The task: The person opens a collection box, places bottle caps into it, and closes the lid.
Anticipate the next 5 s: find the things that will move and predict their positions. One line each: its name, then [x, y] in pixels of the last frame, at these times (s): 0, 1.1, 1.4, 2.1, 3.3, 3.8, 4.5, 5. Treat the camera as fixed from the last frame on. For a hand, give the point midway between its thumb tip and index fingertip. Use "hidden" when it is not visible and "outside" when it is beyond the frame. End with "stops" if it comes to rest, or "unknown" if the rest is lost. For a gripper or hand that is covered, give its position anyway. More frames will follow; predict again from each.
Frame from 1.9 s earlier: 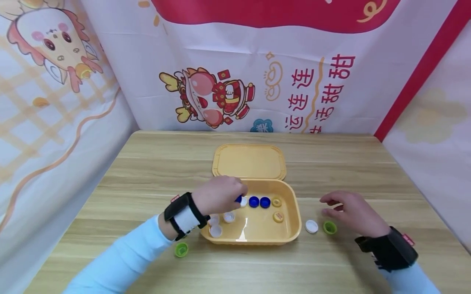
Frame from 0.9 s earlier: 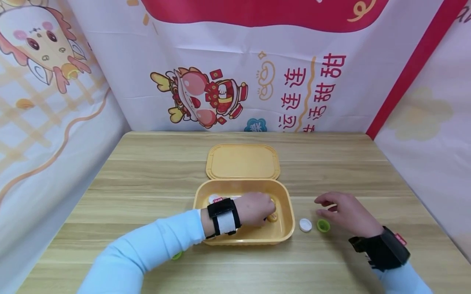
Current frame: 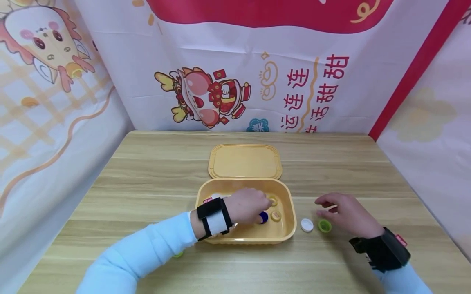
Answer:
white bottle cap: [307, 225] [307, 225] [307, 225] [306, 224] [292, 192] [261, 195] [235, 212] [234, 213]
left hand: [258, 214] [178, 199] [169, 205] [169, 211] [169, 213] stops
right hand: [311, 209] [303, 212] [299, 215] [294, 225] [280, 197] [250, 198] [229, 213] [229, 216]

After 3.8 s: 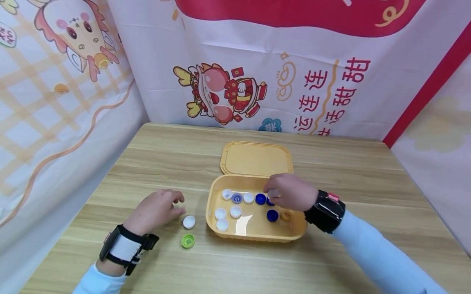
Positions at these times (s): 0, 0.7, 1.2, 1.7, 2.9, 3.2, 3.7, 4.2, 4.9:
white bottle cap: [274, 194] [247, 209] stops
green bottle cap: [335, 229] [335, 229] [335, 229] [335, 229] [335, 229] [335, 229] [336, 226] [334, 225] [317, 196]
right hand: [263, 197] [242, 210] [241, 212] [246, 201] [321, 207] [323, 220] [321, 229] [323, 229] [306, 200]

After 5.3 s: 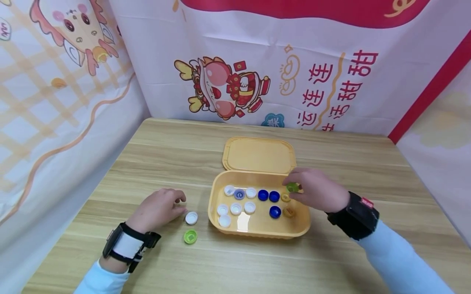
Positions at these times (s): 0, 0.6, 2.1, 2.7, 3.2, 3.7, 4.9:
green bottle cap: [293, 188] [252, 197] [234, 219] stops
left hand: [183, 206] [180, 206] [179, 207] [181, 206] [185, 207] [189, 208] [195, 215]
right hand: [281, 193] [243, 203] [229, 222] [233, 214] [265, 203] [304, 201] [317, 212]

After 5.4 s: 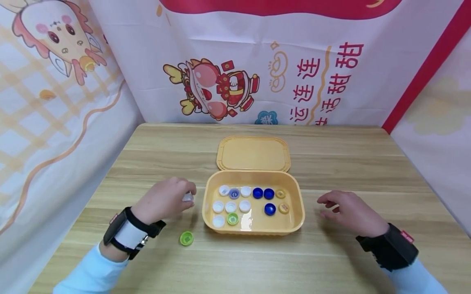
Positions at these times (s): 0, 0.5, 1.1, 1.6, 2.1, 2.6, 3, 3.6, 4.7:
white bottle cap: [188, 198] [230, 193] hidden hidden hidden [284, 222] stops
left hand: [193, 201] [232, 198] [268, 209] [280, 218] [285, 221] [276, 215] [257, 206] [221, 203] [192, 231]

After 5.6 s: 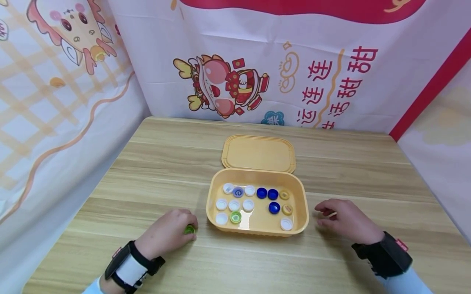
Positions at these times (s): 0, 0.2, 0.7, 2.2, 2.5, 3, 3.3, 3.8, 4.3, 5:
green bottle cap: [189, 229] [188, 225] [201, 202] hidden hidden hidden hidden [266, 222] stops
left hand: [194, 233] [193, 228] [206, 206] [268, 220] [268, 223] [268, 224] [269, 224] [264, 213] [234, 193] [205, 179]

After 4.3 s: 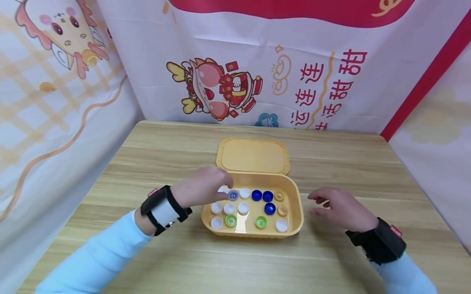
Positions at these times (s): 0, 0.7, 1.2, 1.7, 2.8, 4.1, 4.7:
yellow plastic box lid: [253, 156] [253, 156] [253, 156] [253, 156] [254, 157] [257, 142] [259, 159]
left hand: [228, 195] [199, 182] [206, 164] [213, 156] [215, 158] [213, 142] [206, 160]
right hand: [305, 204] [300, 197] [295, 175] [288, 159] [283, 159] [293, 141] [303, 164]

